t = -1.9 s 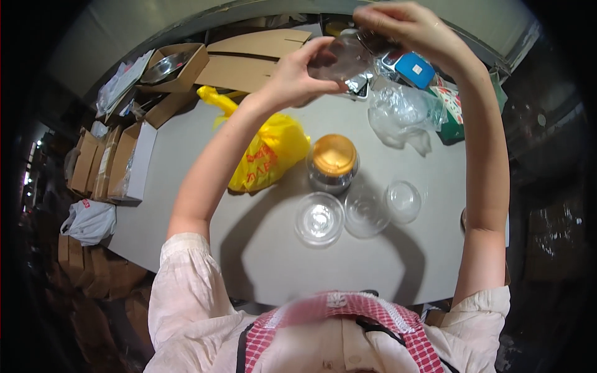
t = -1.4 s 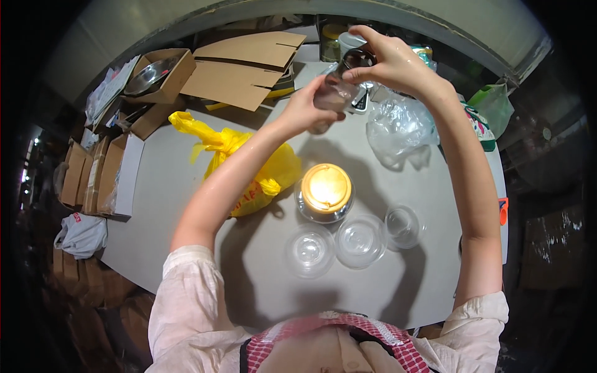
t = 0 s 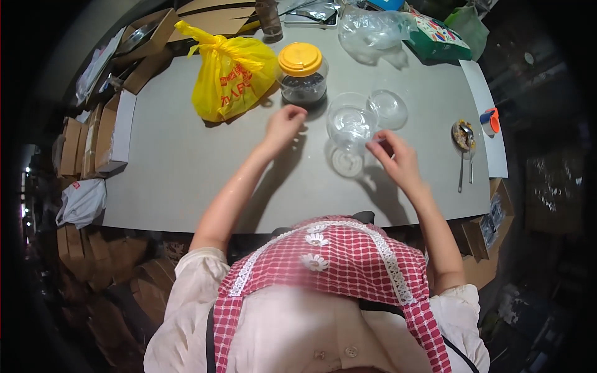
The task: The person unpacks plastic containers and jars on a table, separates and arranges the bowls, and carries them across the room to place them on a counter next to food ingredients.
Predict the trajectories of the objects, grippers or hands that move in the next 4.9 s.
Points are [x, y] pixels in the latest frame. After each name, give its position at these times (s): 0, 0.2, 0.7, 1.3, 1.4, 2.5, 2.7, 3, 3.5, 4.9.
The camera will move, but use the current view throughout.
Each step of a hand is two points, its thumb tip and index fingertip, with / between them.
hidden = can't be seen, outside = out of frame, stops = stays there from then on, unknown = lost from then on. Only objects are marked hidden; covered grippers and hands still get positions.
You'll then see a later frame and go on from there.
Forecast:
clear plastic bowl: [331, 117] [348, 123] [345, 129] [382, 97] [383, 91] [385, 83] [396, 85] [409, 83] [403, 84] [323, 135]
clear plastic bowl: [353, 119] [355, 112] [388, 100] [431, 116] [432, 117] [438, 124] [437, 125] [436, 125] [448, 126] [398, 121]
clear plastic bowl: [387, 109] [387, 109] [387, 109] [387, 109] [387, 109] [387, 109] [387, 109] [387, 109] [391, 104] [366, 144]
left hand: [295, 110]/[295, 107] [322, 118]/[324, 122] [322, 117]/[323, 127] [354, 73]/[352, 82] [356, 68]/[354, 77] [368, 66]/[358, 70] [384, 74]/[376, 70] [388, 85]/[389, 84] [381, 88]/[385, 88] [300, 137]/[299, 118]
right hand: [364, 150]/[371, 141] [382, 112]/[376, 124] [416, 108]/[402, 118] [457, 138]/[442, 143] [460, 141]/[444, 147] [462, 143]/[449, 148] [461, 144]/[446, 149] [460, 145]/[445, 149] [467, 148]/[454, 151] [424, 119]/[422, 114]

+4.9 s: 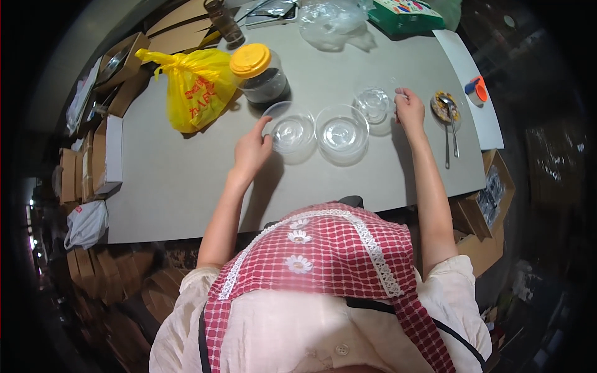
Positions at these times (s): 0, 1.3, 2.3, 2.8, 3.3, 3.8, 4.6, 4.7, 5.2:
clear plastic bowl: [289, 129] [426, 203] [475, 326] [517, 321] [528, 277] [546, 242] [535, 254] [527, 271] [506, 312]
clear plastic bowl: [375, 104] [442, 262] [457, 369] [493, 346] [524, 302] [540, 271] [555, 234] [555, 236] [541, 213]
clear plastic bowl: [341, 131] [389, 174] [468, 288] [510, 295] [513, 249] [527, 223] [517, 238] [511, 254] [489, 300]
left hand: [270, 134]/[267, 116] [403, 187]/[405, 193] [473, 324]/[476, 326] [517, 320]/[519, 321] [528, 276]/[529, 276] [546, 243]/[547, 242] [536, 246]/[535, 245] [529, 263]/[528, 261] [506, 309]/[505, 308]
right hand: [400, 97]/[398, 93] [442, 286]/[444, 276] outside [492, 353]/[489, 353] [523, 309]/[522, 308] [544, 272]/[543, 273] [559, 232]/[559, 232] [557, 230]/[557, 229] [542, 206]/[541, 204]

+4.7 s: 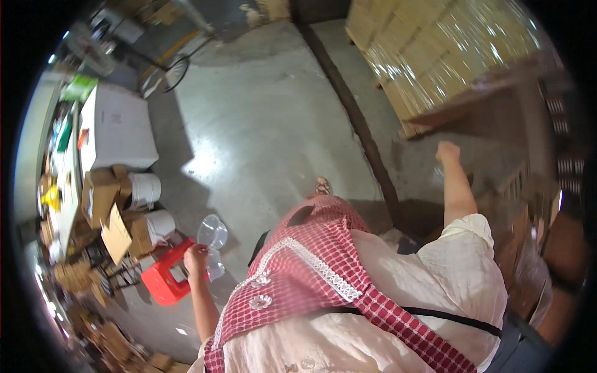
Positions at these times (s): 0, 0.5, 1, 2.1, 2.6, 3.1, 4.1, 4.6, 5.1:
clear plastic bowl: [211, 265] [251, 322] [255, 346] [144, 358] [105, 323] [81, 276] [63, 206] [62, 203] [62, 201]
clear plastic bowl: [441, 171] [317, 137] hidden [99, 292] [89, 279] [86, 260] [70, 208] stops
clear plastic bowl: [213, 232] [234, 319] [236, 347] [142, 357] [107, 326] [68, 278] [55, 218] stops
left hand: [205, 250]/[206, 247] [242, 317]/[242, 314] [250, 345]/[249, 344] [150, 356]/[149, 355] [111, 327]/[110, 326] [79, 276]/[78, 274] [66, 208]/[64, 206] stops
right hand: [440, 154]/[443, 152] [301, 125]/[300, 121] [188, 205]/[187, 201] [106, 296]/[106, 295] [88, 277]/[87, 274] [84, 259]/[84, 254] [69, 207]/[68, 202] [71, 213]/[69, 208] [71, 212]/[66, 204]

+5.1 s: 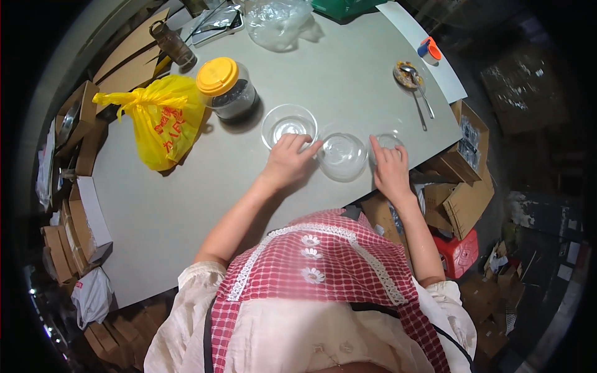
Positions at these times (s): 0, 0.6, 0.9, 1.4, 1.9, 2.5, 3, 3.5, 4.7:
clear plastic bowl: [289, 130] [296, 130] [304, 127] [319, 121] [308, 114] [339, 128] [333, 130] [326, 121] hidden
clear plastic bowl: [386, 151] [391, 150] [395, 157] [402, 149] [404, 144] [385, 139] [383, 142] [377, 138] [313, 85]
clear plastic bowl: [341, 156] [341, 156] [341, 156] [341, 156] [341, 156] [364, 171] [366, 171] [356, 170] [324, 120]
left hand: [305, 156]/[323, 141] [308, 153]/[324, 143] [314, 153]/[329, 145] [325, 143]/[339, 136] [321, 139]/[337, 130] [330, 150]/[341, 147] [329, 153]/[361, 144] [347, 148]/[353, 136] [307, 118]/[306, 106]
right hand: [379, 166]/[374, 138] [371, 167]/[366, 155] [378, 168]/[375, 159] [395, 165]/[388, 147] [400, 158]/[393, 142] [387, 159]/[379, 150] [377, 164]/[368, 154] [372, 164]/[360, 152] [313, 30]/[327, 9]

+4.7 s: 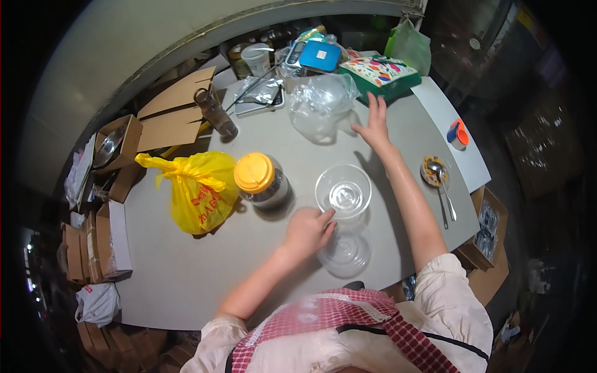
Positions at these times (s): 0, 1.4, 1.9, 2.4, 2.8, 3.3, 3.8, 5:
clear plastic bowl: hidden [302, 200] [323, 188] [410, 239] [451, 322] [485, 330] [520, 310] [520, 227]
clear plastic bowl: [342, 192] [320, 228] [339, 226] [422, 269] [466, 323] [489, 332] [525, 310] [515, 208]
clear plastic bowl: [343, 250] [319, 265] [333, 260] [400, 296] [443, 362] [476, 360] [521, 332] [526, 218]
crumpled clear plastic bag: [321, 108] [371, 194] [387, 201] [424, 306] outside outside [516, 356] [550, 178]
plastic bowl of corn with spoons: [435, 172] [435, 172] [434, 177] [466, 300] outside outside [527, 344] [549, 160]
left hand: [333, 224]/[333, 213] [299, 234]/[298, 222] [311, 226]/[310, 215] [386, 260]/[394, 251] [444, 332]/[451, 328] [475, 340]/[480, 337] [517, 318]/[520, 315] [519, 220]/[517, 217]
right hand: [350, 123]/[365, 101] [412, 181]/[405, 186] [436, 183]/[434, 186] [462, 316]/[454, 326] outside outside [524, 354]/[521, 356] [547, 163]/[549, 166]

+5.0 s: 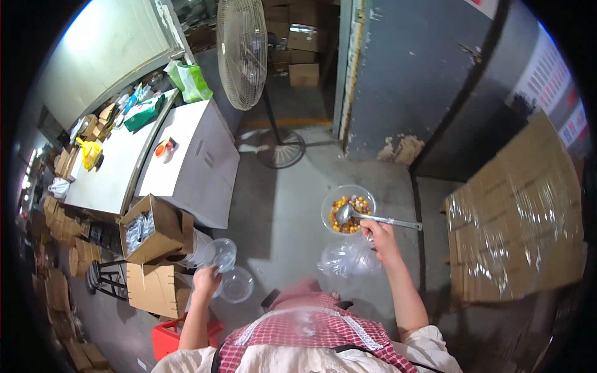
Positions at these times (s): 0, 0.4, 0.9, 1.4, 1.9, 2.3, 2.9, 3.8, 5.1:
clear plastic bowl: [211, 283] [230, 255] hidden hidden hidden hidden [252, 71] [216, 50] [209, 40]
clear plastic bowl: [219, 255] [225, 233] [255, 189] [276, 161] [283, 127] [287, 108] [243, 70] [201, 56] [194, 45]
clear plastic bowl: [236, 284] [247, 252] [279, 198] [291, 166] [301, 128] [308, 106] [257, 70] [200, 62] [199, 45]
crumpled clear plastic bag: [349, 258] [327, 116] [308, 61] [267, 44] [267, 32] [238, 35] [207, 50] [200, 52] [186, 38]
plastic bowl of corn with spoons: [349, 211] [324, 79] [297, 36] [265, 25] [248, 24] [222, 32] [195, 50] [185, 55] [185, 55]
left hand: [222, 275]/[218, 268] [233, 246]/[227, 243] [268, 193]/[260, 198] [285, 159]/[283, 167] [298, 119]/[299, 125] [297, 104]/[299, 108] [254, 66]/[253, 68] [203, 56]/[207, 57] [180, 38]/[178, 42]
right hand: [363, 221]/[366, 230] [336, 93]/[337, 98] [304, 46]/[305, 49] [272, 30]/[273, 33] [253, 29]/[258, 30] [227, 35]/[228, 36] [195, 55]/[197, 54] [188, 57]/[189, 59] [176, 31]/[173, 33]

